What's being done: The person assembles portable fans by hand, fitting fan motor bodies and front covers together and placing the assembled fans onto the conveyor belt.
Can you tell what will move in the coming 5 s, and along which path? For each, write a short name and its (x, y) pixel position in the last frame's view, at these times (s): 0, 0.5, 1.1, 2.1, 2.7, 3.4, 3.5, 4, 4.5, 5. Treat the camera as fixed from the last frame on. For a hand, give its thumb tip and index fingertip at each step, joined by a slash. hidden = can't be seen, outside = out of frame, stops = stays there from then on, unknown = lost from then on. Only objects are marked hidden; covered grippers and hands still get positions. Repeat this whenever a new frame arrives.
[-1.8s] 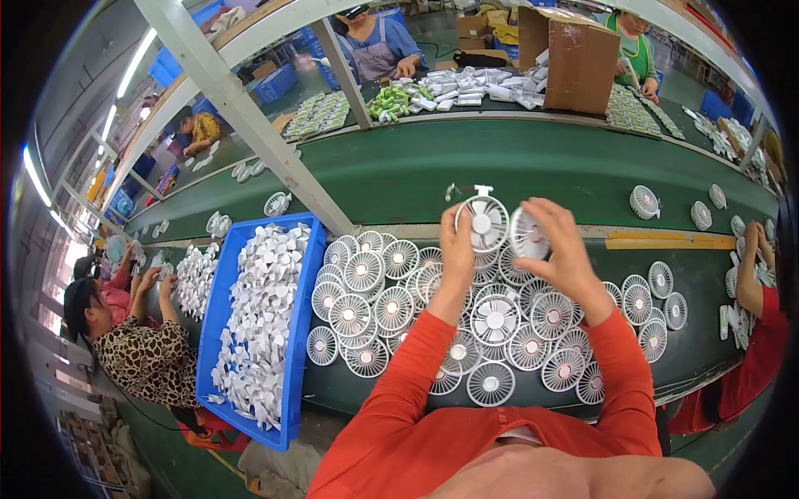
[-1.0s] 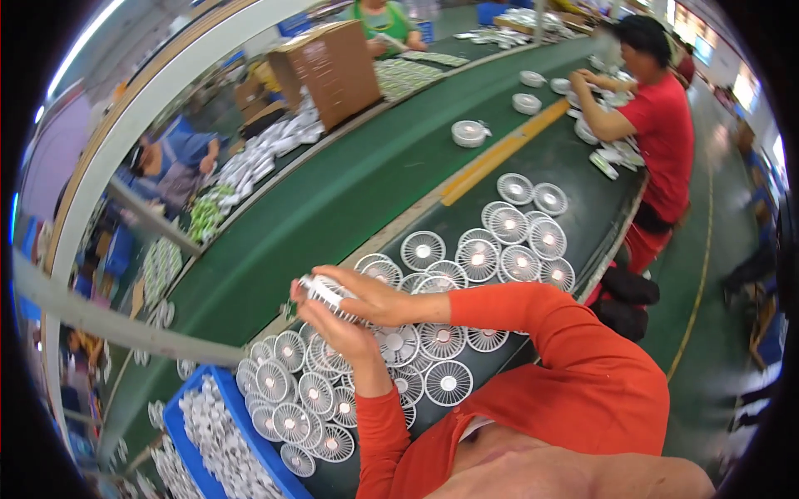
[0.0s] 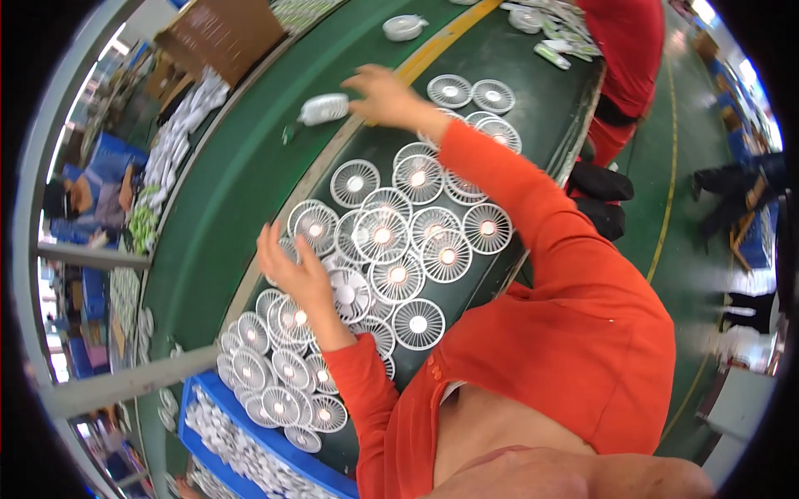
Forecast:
white fan motor body: (325, 111) (266, 137) stops
white round fan cover: (325, 105) (263, 132) stops
white fan motor body: (347, 294) (347, 294) (323, 297) (229, 318) (228, 219) (212, 170) stops
white round fan cover: (449, 91) (402, 105) (356, 147) (219, 328) (218, 227) (208, 167) stops
white fan motor body: hidden (173, 357) (173, 357) (173, 357) (173, 357) (211, 302) (212, 286) (231, 314) (245, 314) (237, 308)
white round fan cover: (355, 183) (355, 183) (355, 183) (355, 183) (355, 183) (347, 185) (352, 179) (248, 282) (260, 282) (247, 288)
left hand: (298, 237)/(276, 224) (300, 238)/(291, 224) (310, 274)/(303, 271) (250, 267)/(256, 237) (261, 243)/(231, 244) (205, 301)/(204, 300) (208, 286)/(207, 292) (232, 273)/(247, 241) (246, 268)/(250, 245) (245, 283)/(238, 268)
right hand: (347, 108)/(344, 83) (405, 114)/(402, 96) (374, 134)/(366, 119) (294, 289)/(256, 232) (288, 172)/(278, 140) (358, 187)/(335, 159) (354, 174)/(344, 158) (281, 264)/(263, 253) (300, 282)/(250, 270) (276, 281)/(246, 258)

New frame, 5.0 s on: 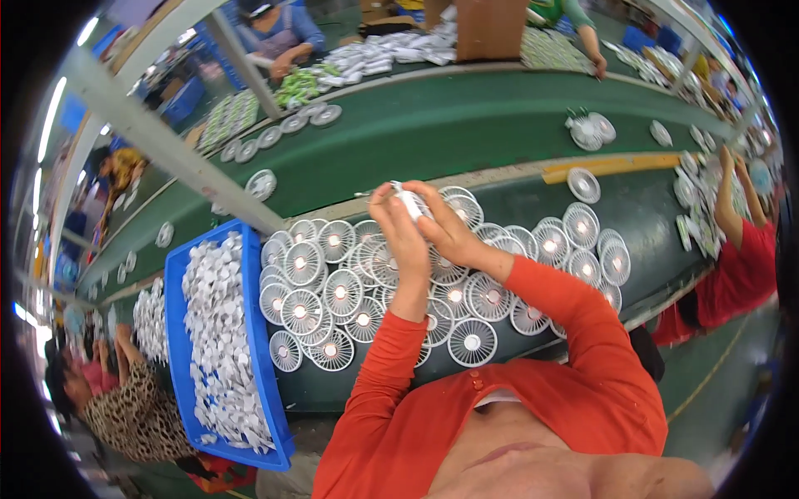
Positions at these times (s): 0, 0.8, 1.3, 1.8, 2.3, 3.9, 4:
white fan motor body: (408, 207) (530, 141) stops
white round fan cover: (416, 203) (533, 137) stops
white round fan cover: (583, 185) (564, 183) (581, 225) (395, 205) stops
bunch of white fan covers: (295, 122) (295, 122) (295, 122) (295, 122) (295, 122) (383, 98) (385, 99)
left hand: (388, 201)/(387, 187) (457, 235)/(454, 216) (456, 234)/(454, 213) (455, 232)/(454, 213) (457, 234)/(457, 215) (419, 289)/(420, 275) (421, 290)/(423, 276)
right hand: (415, 221)/(405, 186) (551, 202)/(559, 177) (570, 216)/(583, 199) (591, 220)/(601, 204) (591, 216)/(594, 202) (376, 112)/(384, 87) (380, 111)/(388, 88)

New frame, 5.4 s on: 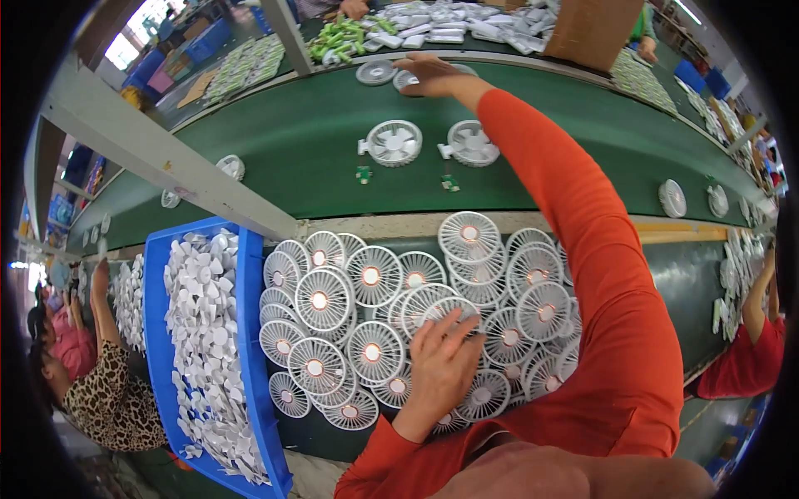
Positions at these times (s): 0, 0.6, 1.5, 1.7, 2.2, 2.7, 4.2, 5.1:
white fan motor body: (472, 142) (472, 142) (472, 142) (472, 142) (472, 142) (590, 182) (405, 312) (398, 358)
white fan motor body: (395, 142) (395, 142) (395, 142) (395, 142) (490, 142) (580, 169) (397, 322) (513, 315)
bunch of white fan covers: (412, 80) (469, 68) (537, 113) (551, 125) (550, 120) (599, 161) (669, 407) hidden
left hand: (472, 351)/(481, 339) (468, 348)/(475, 339) (466, 349)/(474, 340) (465, 348)/(471, 335) (489, 170)/(480, 104) (560, 198)/(567, 145) (363, 286)/(362, 270) (448, 233)/(489, 224)
right hand: (400, 93)/(393, 66) (477, 81)/(483, 72) (520, 129)/(520, 99) (534, 140)/(532, 107) (528, 134)/(530, 102) (570, 172)/(571, 135) (618, 319)/(621, 293) (506, 283)/(496, 246)

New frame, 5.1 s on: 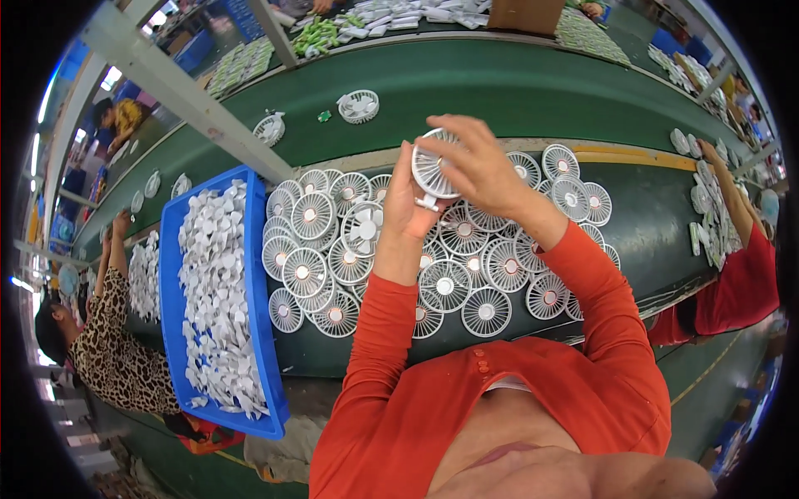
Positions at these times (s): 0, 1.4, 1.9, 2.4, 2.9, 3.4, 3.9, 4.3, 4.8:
white fan motor body: (433, 168) (597, 123) (597, 123) (597, 123) (597, 123) (597, 123) (618, 123) (519, 112) (426, 122)
white round fan cover: (439, 162) (600, 119) (600, 119) (600, 119) (600, 119) (600, 119) (620, 121) (525, 111) (445, 120)
white fan motor body: (358, 106) (408, 98) (552, 128) (564, 152) (514, 125) (569, 86) (596, 98) stops
white round fan cover: (569, 200) (593, 190) (658, 158) (557, 154) (510, 131) (573, 84) (599, 95) stops
left hand: (397, 144)/(429, 137) (381, 104)/(370, 104) (462, 137)/(467, 114) (422, 136)/(445, 131) (438, 153)/(420, 129) (468, 159)/(455, 129) (477, 169)/(473, 148) (445, 146)/(478, 152) (444, 149)/(432, 116)
right hand: (444, 172)/(425, 140) (564, 231)/(563, 196) (531, 152)/(533, 124) (450, 196)/(464, 129) (443, 141)/(419, 149) (486, 109)/(500, 85) (601, 130)/(619, 117) (535, 159)/(526, 104) (479, 168)/(467, 112)

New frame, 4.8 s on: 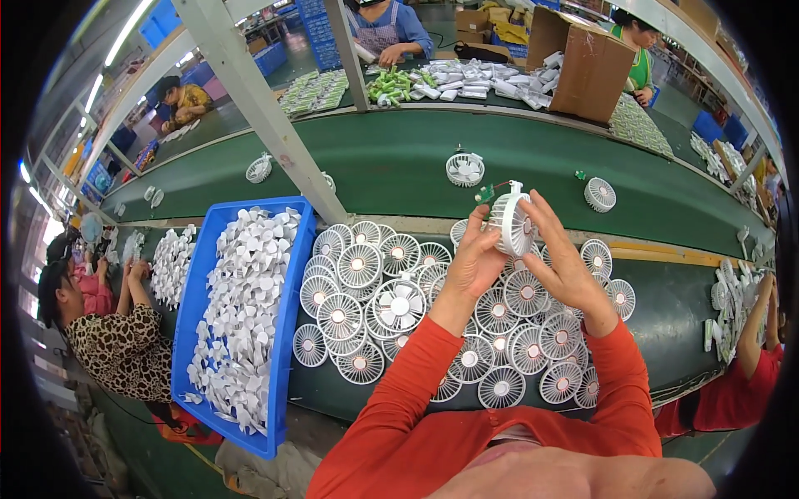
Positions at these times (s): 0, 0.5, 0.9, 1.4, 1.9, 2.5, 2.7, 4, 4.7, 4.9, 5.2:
white fan motor body: (507, 225) (496, 235) (540, 204) (694, 236) stops
white round fan cover: (521, 225) (505, 234) (545, 203) (696, 235) stops
white fan motor body: (464, 168) (464, 168) (464, 168) (509, 175) (536, 183) (486, 236) (500, 245) (562, 202) (611, 206) stops
white round fan cover: hidden hidden hidden (517, 263) (526, 256) (551, 255) (537, 241) (562, 196) (613, 202) stops
white fan motor body: (327, 183) (327, 183) (327, 183) (327, 183) (327, 183) (327, 183) (327, 183) (454, 185) (485, 197) (530, 237) (512, 255)
white round fan cover: hidden hidden hidden hidden hidden hidden hidden (519, 266) (529, 239) (521, 234) (504, 251)
left hand: (499, 233)/(494, 198) (458, 217)/(479, 211) (501, 185)/(497, 184) (499, 175)/(489, 170) (516, 181)/(518, 179) (458, 208)/(488, 199) (476, 214)/(501, 203) (458, 183)/(437, 162) (460, 177)/(451, 175) (481, 204)/(497, 205) (468, 223)/(495, 219)
right hand: (526, 256)/(527, 203) (479, 259)/(487, 207) (515, 199)/(522, 173) (528, 265)/(533, 242) (534, 265)/(538, 241) (552, 259)/(553, 222) (543, 245)/(546, 205) (541, 204)/(555, 182) (517, 269)/(533, 214) (504, 264)/(526, 204) (485, 289)/(507, 221)

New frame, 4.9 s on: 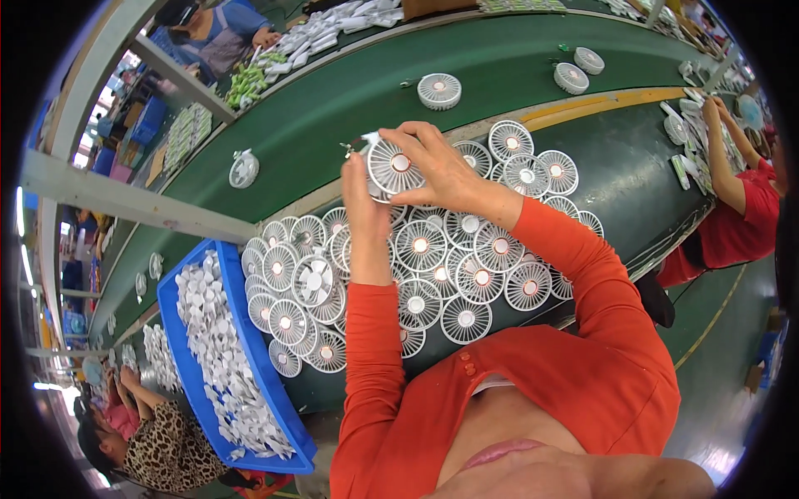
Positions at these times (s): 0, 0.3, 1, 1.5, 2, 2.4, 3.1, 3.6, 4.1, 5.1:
white fan motor body: (313, 279) (313, 279) (313, 279) (313, 279) (313, 279) (313, 279) (313, 279) (313, 279) (315, 281) (347, 215)
white fan motor body: (385, 171) (376, 199) (345, 209) (365, 177) (489, 93) stops
white round fan cover: (398, 163) (392, 188) (368, 193) (374, 170) (491, 88) stops
white fan motor body: (243, 170) (243, 170) (243, 170) (243, 170) (283, 146) (316, 139) (378, 183) (365, 177) (449, 93) (449, 93)
white round fan cover: (364, 183) (364, 183) (364, 183) (364, 183) (364, 183) (372, 174) (387, 177) (371, 170) (452, 88) (452, 88)
white round fan cover: hidden hidden hidden hidden hidden hidden hidden hidden (376, 190) (354, 211)
left hand: (347, 156)/(367, 147) (346, 181)/(373, 161) (343, 201)/(329, 173) (370, 170)/(338, 150) (277, 153)/(260, 160) (303, 151)/(291, 144) (339, 175)/(361, 155) (354, 188)/(343, 176) (303, 265)/(295, 255) (297, 200)/(325, 180)
right hand: (398, 200)/(384, 133) (393, 234)/(376, 159) (381, 227)/(355, 156) (364, 142)/(355, 148) (387, 170)/(374, 139) (373, 196)/(357, 162) (384, 230)/(363, 151) (361, 193)/(351, 165) (394, 160)/(381, 129) (352, 253)/(319, 193)

